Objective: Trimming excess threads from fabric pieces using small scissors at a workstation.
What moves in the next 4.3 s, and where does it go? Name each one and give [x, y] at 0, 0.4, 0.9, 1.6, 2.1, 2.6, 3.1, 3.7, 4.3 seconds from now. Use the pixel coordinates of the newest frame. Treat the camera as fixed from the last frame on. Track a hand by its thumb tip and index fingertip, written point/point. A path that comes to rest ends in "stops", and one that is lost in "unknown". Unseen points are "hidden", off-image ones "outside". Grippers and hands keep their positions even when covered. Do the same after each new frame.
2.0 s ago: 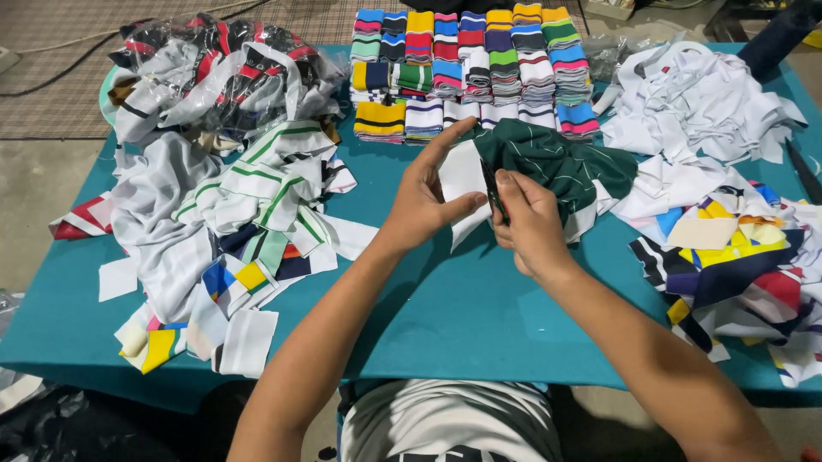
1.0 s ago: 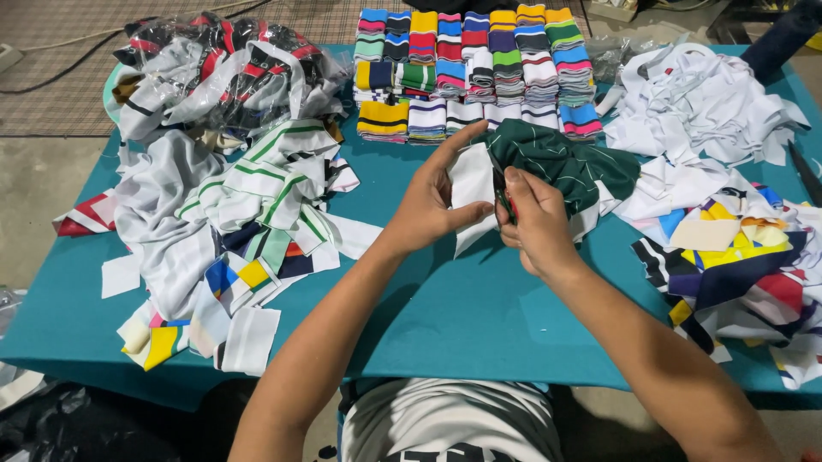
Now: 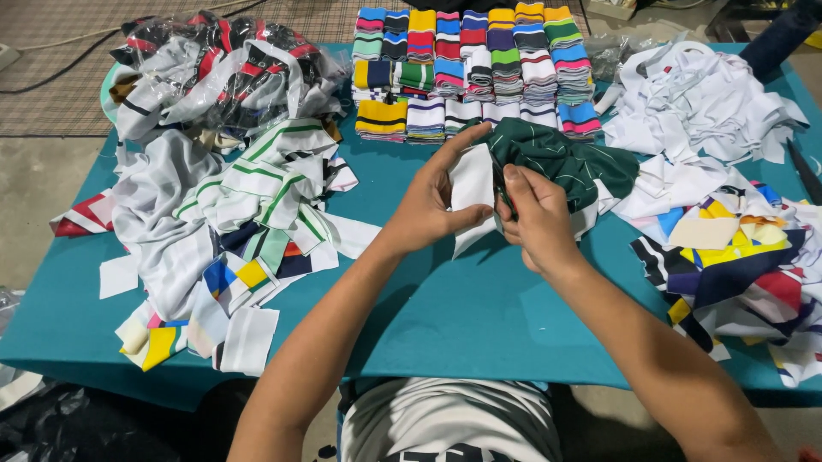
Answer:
dark green pinstriped fabric with white edges: [542, 169] [542, 169] [542, 169] [517, 183] [508, 184] [496, 176] [500, 184] [458, 146] [497, 193]
small red and black thread snips: [503, 194] [503, 190] [501, 187] [556, 164] [558, 159] [607, 135] [541, 177] [597, 134] [577, 150]
left hand: [489, 207]/[484, 122] [493, 212]/[487, 124] [490, 209]/[490, 124] [453, 151]/[459, 120] [436, 177]/[442, 147] [411, 154]/[420, 87] [424, 159]/[431, 124] [341, 129]/[296, 44] [457, 195]/[452, 158]
right hand: [510, 170]/[492, 191] [513, 169]/[493, 188] [509, 171]/[490, 184] [519, 154]/[536, 147] [538, 153]/[540, 144] [580, 119]/[588, 122] [533, 189]/[520, 166] [564, 137]/[560, 122] [551, 155]/[560, 151]

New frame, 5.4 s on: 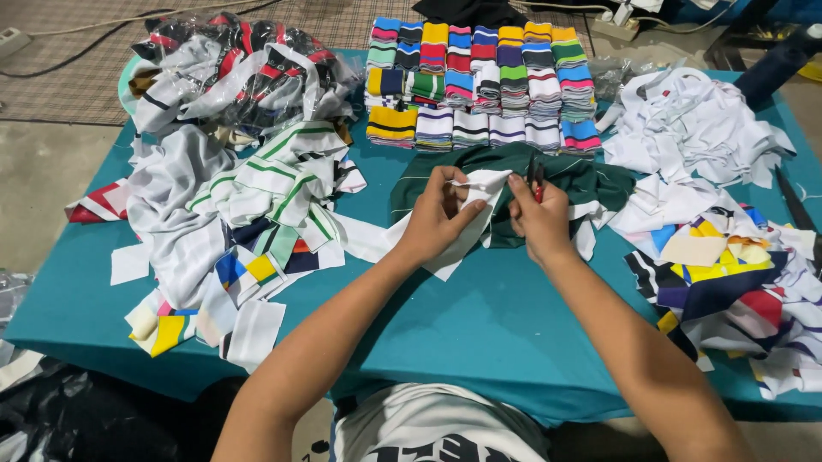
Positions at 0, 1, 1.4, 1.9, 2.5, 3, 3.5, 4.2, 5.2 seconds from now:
small red and black thread snips: [536, 181] [525, 184] [511, 187] [495, 206] [492, 211] [492, 210] [495, 210] [499, 211] [501, 207]
left hand: [482, 205]/[466, 182] [490, 212]/[489, 213] [476, 208]/[477, 213] [463, 180]/[455, 174] [475, 199]/[459, 178] [473, 200]/[458, 176] [480, 210]/[467, 180] [486, 215]/[471, 184] [486, 224]/[476, 180]
right hand: [511, 175]/[515, 197] [494, 180]/[511, 205] [490, 187]/[499, 208] [505, 190]/[502, 239] [495, 190]/[486, 222] [494, 189]/[489, 224] [494, 189]/[491, 225] [496, 186]/[495, 227] [503, 183]/[496, 222]

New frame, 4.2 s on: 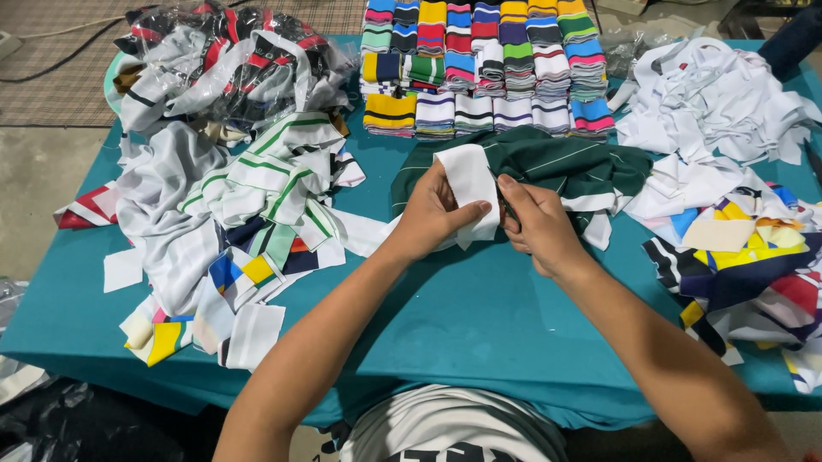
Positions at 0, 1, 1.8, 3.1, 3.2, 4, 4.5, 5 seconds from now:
small red and black thread snips: [505, 201] [507, 198] [511, 194] [555, 178] [559, 187] [510, 193] [492, 210] [493, 205]
left hand: [491, 207]/[474, 173] [492, 216]/[480, 170] [496, 228]/[488, 172] [477, 173]/[465, 190] [460, 165]/[452, 196] [463, 177]/[458, 178] [472, 191]/[464, 177] [473, 201]/[465, 183]
right hand: [501, 175]/[501, 218] [508, 171]/[503, 213] [512, 170]/[504, 212] [531, 196]/[554, 173] [542, 203]/[550, 180] [518, 168]/[501, 211] [495, 181]/[479, 229] [500, 179]/[488, 216]

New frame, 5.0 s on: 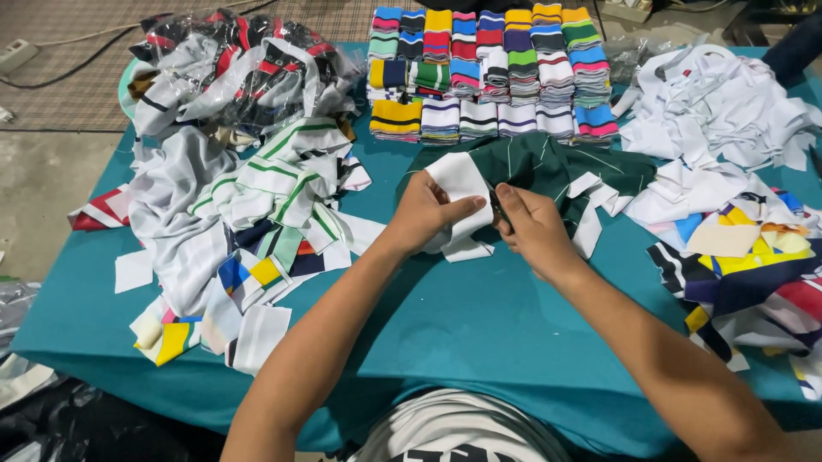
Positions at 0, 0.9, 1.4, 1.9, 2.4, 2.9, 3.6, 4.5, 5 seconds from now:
small red and black thread snips: [497, 209] [500, 208] [502, 207] [503, 206] [503, 203] [503, 201] [505, 197] [574, 183] [631, 129]
left hand: [477, 205]/[469, 188] [484, 207]/[474, 191] [486, 216]/[480, 190] [490, 223]/[488, 194] [489, 228]/[493, 199] [489, 230]/[494, 199] [490, 230]/[494, 207] [460, 165]/[461, 189] [431, 148]/[436, 155]
right hand: [504, 183]/[492, 220] [503, 180]/[504, 226] [505, 180]/[505, 226] [506, 177]/[507, 226] [508, 176]/[510, 224] [510, 176]/[509, 224] [511, 179]/[497, 217] [542, 192]/[562, 171] [627, 129]/[609, 153]

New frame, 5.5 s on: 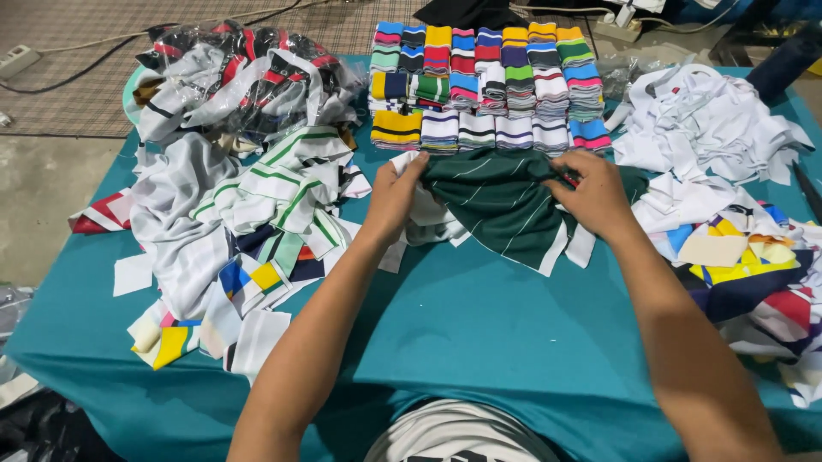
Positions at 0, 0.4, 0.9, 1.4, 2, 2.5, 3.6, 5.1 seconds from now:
dark green pinstriped fabric with white edges: [503, 201] [518, 200] [506, 173] [509, 194] [518, 209] [519, 201] [531, 199] [527, 197]
small red and black thread snips: [565, 177] [674, 165] [634, 151] [579, 173] [586, 165] [517, 198] [511, 210] [497, 232]
left hand: [433, 152]/[438, 176] [422, 160]/[413, 158] [420, 141]/[421, 130] [435, 184]/[405, 126] [447, 184]/[464, 152] [436, 185]/[446, 159] [470, 199]/[467, 162] [488, 224]/[484, 165]
right hand: [548, 181]/[546, 163] [672, 139]/[661, 144] [621, 132]/[615, 130] [554, 182]/[564, 161] [567, 153]/[580, 147] [508, 206]/[503, 194] [522, 196]/[493, 207] [501, 215]/[488, 235]

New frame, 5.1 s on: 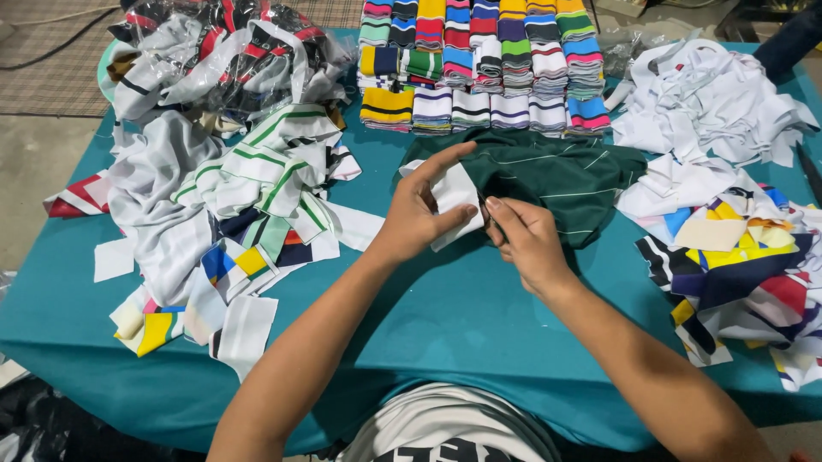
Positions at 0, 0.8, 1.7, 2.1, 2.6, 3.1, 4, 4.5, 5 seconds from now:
left hand: [479, 210]/[475, 147] [480, 215]/[478, 147] [482, 223]/[484, 151] [482, 225]/[486, 152] [482, 227]/[491, 152] [482, 232]/[492, 155] [481, 237]/[495, 157] stops

